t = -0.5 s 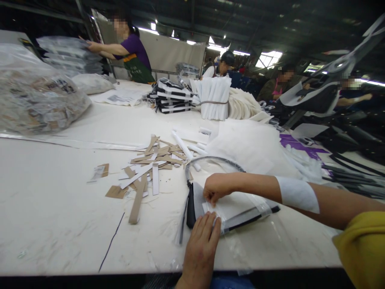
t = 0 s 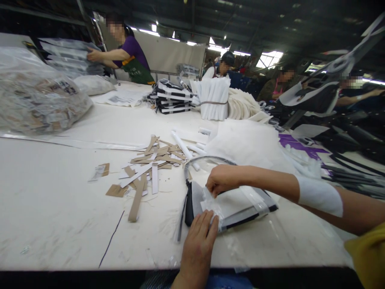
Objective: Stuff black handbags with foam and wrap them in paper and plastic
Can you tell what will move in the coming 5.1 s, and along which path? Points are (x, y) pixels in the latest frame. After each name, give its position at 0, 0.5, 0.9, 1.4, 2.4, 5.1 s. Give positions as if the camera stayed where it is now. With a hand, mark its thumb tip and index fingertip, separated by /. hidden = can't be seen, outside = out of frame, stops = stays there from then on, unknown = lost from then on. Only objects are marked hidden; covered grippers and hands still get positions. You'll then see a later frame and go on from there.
right hand: (217, 199)/(215, 198) (216, 210)/(212, 208) (215, 211)/(212, 206) (212, 208)/(211, 203) (199, 188)/(201, 186) (205, 129)/(205, 127)

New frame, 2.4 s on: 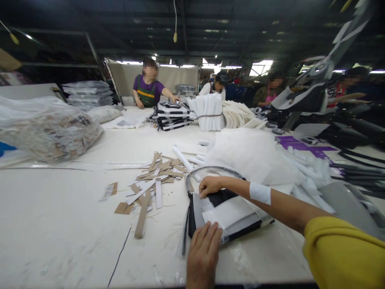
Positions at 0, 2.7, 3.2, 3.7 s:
rolled black strap in plastic: (203, 143) (204, 142) (202, 133) (293, 178)
right hand: (201, 199)/(203, 197) (203, 141)/(203, 139) (203, 132)/(205, 129) (286, 167)/(284, 152)

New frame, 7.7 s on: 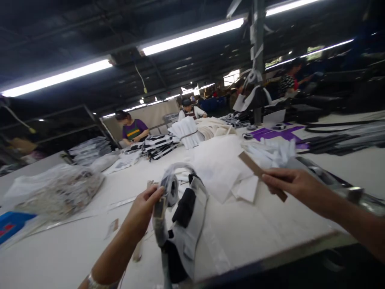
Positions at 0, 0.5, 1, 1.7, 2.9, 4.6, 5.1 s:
black handbag in protective wrapping: (183, 225) (175, 232) (170, 230) (170, 227) (177, 217) hidden hidden
rolled black strap in plastic: (171, 189) (167, 198) (170, 194) (174, 187) (177, 181) hidden hidden
brown and white cardboard strip: (262, 175) (180, 196) (172, 196) (163, 190) (163, 188) hidden hidden
left hand: (164, 188)/(166, 187) (165, 190)/(171, 184) (165, 191)/(170, 183) (162, 188)/(146, 175) (166, 197)/(160, 181) unknown
right hand: (264, 178)/(261, 179) (181, 199)/(184, 207) (168, 185)/(165, 193) (174, 180)/(164, 191) (164, 191)/(166, 200) (332, 178)/(333, 181) (354, 196)/(361, 200)

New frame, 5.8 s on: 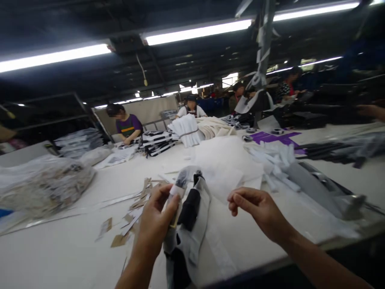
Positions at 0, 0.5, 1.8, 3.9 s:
black handbag in protective wrapping: (188, 225) (177, 235) (182, 237) (180, 228)
rolled black strap in plastic: (180, 199) (180, 202) (186, 210) (183, 213)
brown and white cardboard strip: (177, 191) (176, 190) (180, 196) (185, 195)
left hand: (179, 193)/(175, 187) (179, 198)/(175, 188) (183, 200)/(179, 193) (100, 209)/(102, 207)
right hand: (233, 196)/(230, 201) (177, 193)/(185, 206) (184, 197)/(181, 180) (190, 217)/(185, 209)

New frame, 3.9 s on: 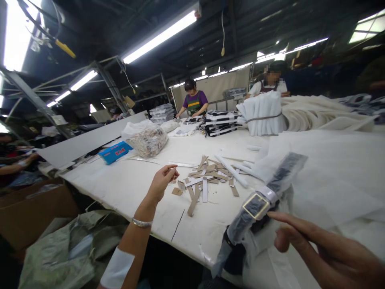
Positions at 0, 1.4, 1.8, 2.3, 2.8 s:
brown hang tag: hidden hidden hidden (254, 244) (238, 223)
left hand: (178, 168)/(177, 167) (255, 234)/(252, 230) (218, 210)/(217, 217) (233, 230)/(235, 215) (227, 217)/(231, 208)
right hand: (278, 228)/(267, 213) (255, 224)/(243, 222) (269, 248)/(256, 240) (261, 245)/(248, 242) (247, 230)/(237, 213)

